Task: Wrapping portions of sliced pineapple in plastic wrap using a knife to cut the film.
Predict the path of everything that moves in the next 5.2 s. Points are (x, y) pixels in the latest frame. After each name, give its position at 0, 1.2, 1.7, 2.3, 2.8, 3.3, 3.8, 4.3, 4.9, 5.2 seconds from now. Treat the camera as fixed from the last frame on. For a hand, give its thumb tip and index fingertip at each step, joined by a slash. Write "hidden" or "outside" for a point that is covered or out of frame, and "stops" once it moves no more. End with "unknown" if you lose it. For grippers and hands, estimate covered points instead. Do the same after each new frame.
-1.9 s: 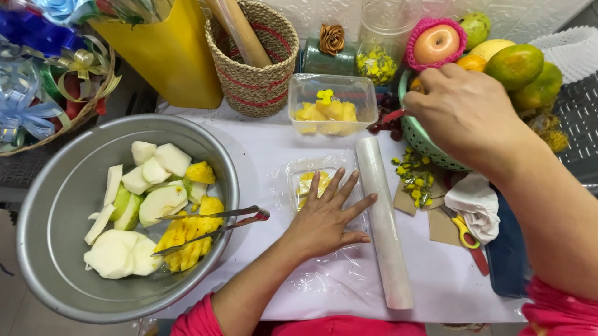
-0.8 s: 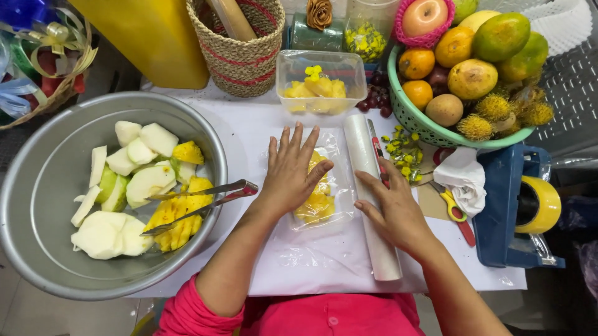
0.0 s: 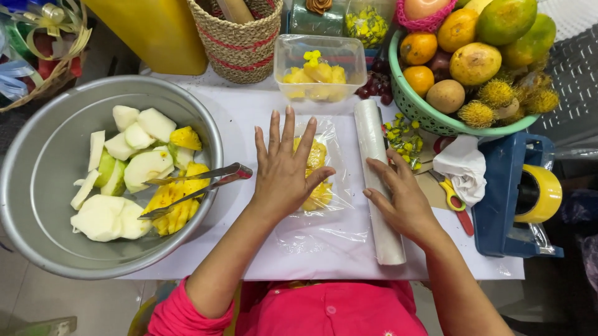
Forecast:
red utility knife: (386, 142) (386, 142) (386, 142) (386, 142) (384, 147) (385, 155) (399, 177) (363, 223) (305, 240) (297, 238)
left hand: (335, 170)/(313, 121) (284, 201)/(273, 175) (277, 226)/(264, 201) (294, 250)/(271, 217) (283, 243)/(281, 223) (280, 246)/(269, 221) (293, 251)/(296, 235) (284, 248)/(287, 235) (289, 252)/(280, 221) (289, 253)/(279, 221)
right hand: (369, 190)/(368, 158) (356, 183)/(349, 175) (386, 182)/(379, 172) (390, 200)/(390, 179) (394, 177)/(395, 163) (407, 179)/(402, 156) (423, 199)/(417, 194) (394, 226)/(385, 214) (371, 241)/(343, 231) (362, 234)/(343, 231)

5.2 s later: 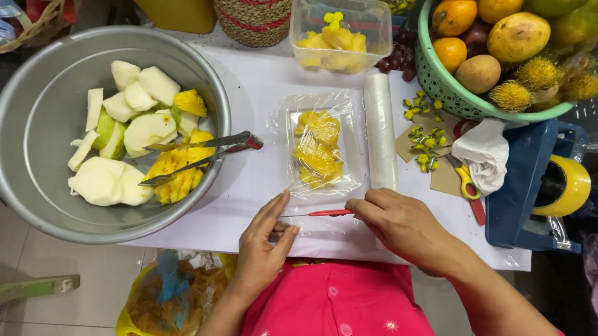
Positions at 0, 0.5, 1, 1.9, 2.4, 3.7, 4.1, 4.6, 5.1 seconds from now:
red utility knife: (329, 213) (317, 214) (338, 207) (407, 199) (418, 201) (383, 198) (421, 190) (415, 144) (429, 146)
roll of plastic wrap: (382, 157) (382, 157) (382, 157) (382, 157) (382, 157) (382, 157) (382, 157) (395, 159) (403, 160)
scrap of clear plastic film: hidden hidden hidden (322, 225) (315, 223) (316, 226) (319, 231) (368, 266) (384, 272)
left hand: (295, 228)/(286, 194) (299, 229)/(292, 195) (291, 228)/(281, 190) (289, 230)/(282, 191) (285, 233)/(275, 199) (289, 243)/(302, 198) (291, 246)/(303, 208) (344, 286)/(359, 279) (356, 235)/(371, 218)
right hand: (373, 214)/(354, 210) (363, 214)/(341, 208) (395, 213)/(366, 205) (469, 213)/(444, 208) (464, 218)/(459, 208) (431, 208)/(413, 207) (483, 204)/(456, 201) (404, 184)/(423, 183) (402, 184)/(425, 176)

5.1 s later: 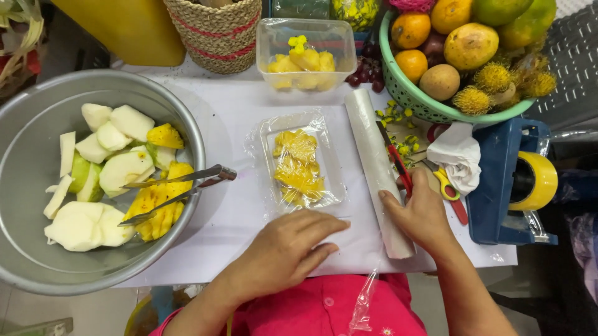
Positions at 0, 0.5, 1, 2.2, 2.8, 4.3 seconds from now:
red utility knife: (397, 161) (422, 162) (423, 166) (410, 226) (422, 251) (443, 197)
roll of plastic wrap: (379, 173) (387, 164) (382, 159) stops
scrap of clear plastic film: (363, 301) (363, 301) (363, 301) (385, 234) (383, 223) (383, 222)
left hand: (338, 255)/(351, 236) (377, 239)/(371, 217) (378, 243)/(394, 209) (385, 231)/(376, 224) (381, 222)/(384, 224) (374, 226)/(379, 230)
right hand: (384, 194)/(405, 183) (394, 190)/(418, 177) (426, 197)/(431, 189) (424, 264)/(429, 256) (439, 285)/(448, 282) (452, 230)/(440, 221)

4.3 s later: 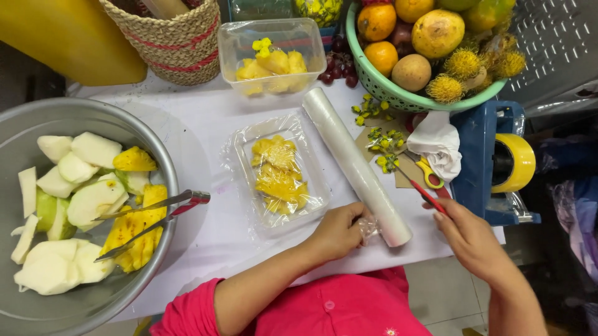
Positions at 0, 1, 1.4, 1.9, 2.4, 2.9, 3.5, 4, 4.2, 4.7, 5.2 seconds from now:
red utility knife: (425, 195) (381, 174) (356, 162) stops
roll of plastic wrap: (356, 167) (352, 167) (381, 136) outside outside outside stops
scrap of clear plastic film: (367, 228) (223, 131) (215, 118) (210, 120) (203, 121) (203, 128) hidden hidden hidden hidden hidden
left hand: (363, 226)/(368, 230) (224, 128)/(235, 116) (204, 119)/(206, 113) (208, 124)/(204, 112) (200, 123)/(200, 113) (192, 115)/(205, 125) (211, 172)/(217, 150) (209, 301)/(215, 296) (223, 310)/(227, 301) (235, 153)/(216, 126) (213, 139)/(221, 114)
right hand: (440, 220)/(427, 212) (344, 188)/(363, 147) (375, 177)/(398, 128) outside outside (248, 21)/outside (329, 127)/(322, 110) (328, 134)/(319, 122) (325, 132)/(316, 120) (309, 118)/(299, 105) (303, 122)/(294, 117)

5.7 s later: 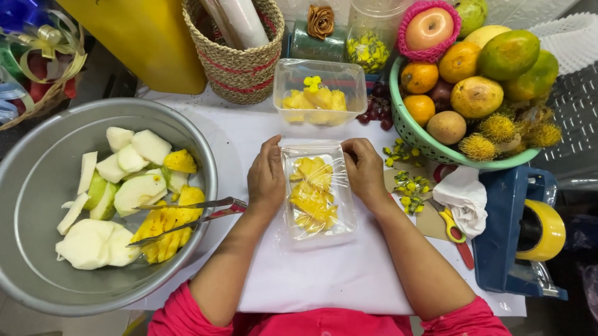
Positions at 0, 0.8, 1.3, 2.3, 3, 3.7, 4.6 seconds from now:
left hand: (272, 148)/(278, 136) (273, 149)/(277, 146) (266, 152)/(275, 148) (281, 150)/(287, 143) (270, 148)/(276, 139) (280, 198)/(277, 173) (295, 196)/(281, 171)
right hand: (346, 154)/(341, 146) (342, 153)/(335, 149) (344, 152)/(336, 149) (363, 146)/(353, 134) (362, 149)/(354, 135) (346, 198)/(346, 172) (351, 193)/(349, 173)

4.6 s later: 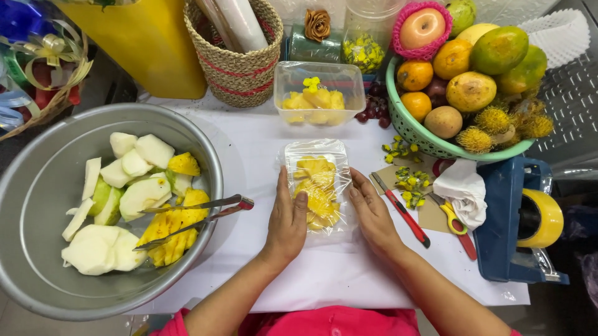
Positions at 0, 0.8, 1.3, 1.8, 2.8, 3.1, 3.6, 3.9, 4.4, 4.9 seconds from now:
strip of clear adhesive tape: hidden hidden hidden hidden (539, 258) (543, 256) (560, 264) (553, 268) (550, 267) (548, 266)
left hand: (299, 192)/(284, 169) (310, 219)/(287, 187) (326, 241)/(287, 188) (324, 252)/(282, 193) (353, 190)/(349, 161) (357, 180)/(356, 155) (354, 176)/(353, 154) (353, 176)/(351, 154) (357, 190)/(358, 176) (356, 191)/(357, 173)
right hand: (353, 188)/(350, 169) (355, 223)/(353, 196) (343, 239)/(347, 199) (336, 249)/(353, 204) (552, 252)/(544, 259) (553, 260)/(546, 262) (572, 274)/(570, 278) (560, 290)/(556, 295) (544, 284)/(542, 289) (548, 281)/(543, 291)

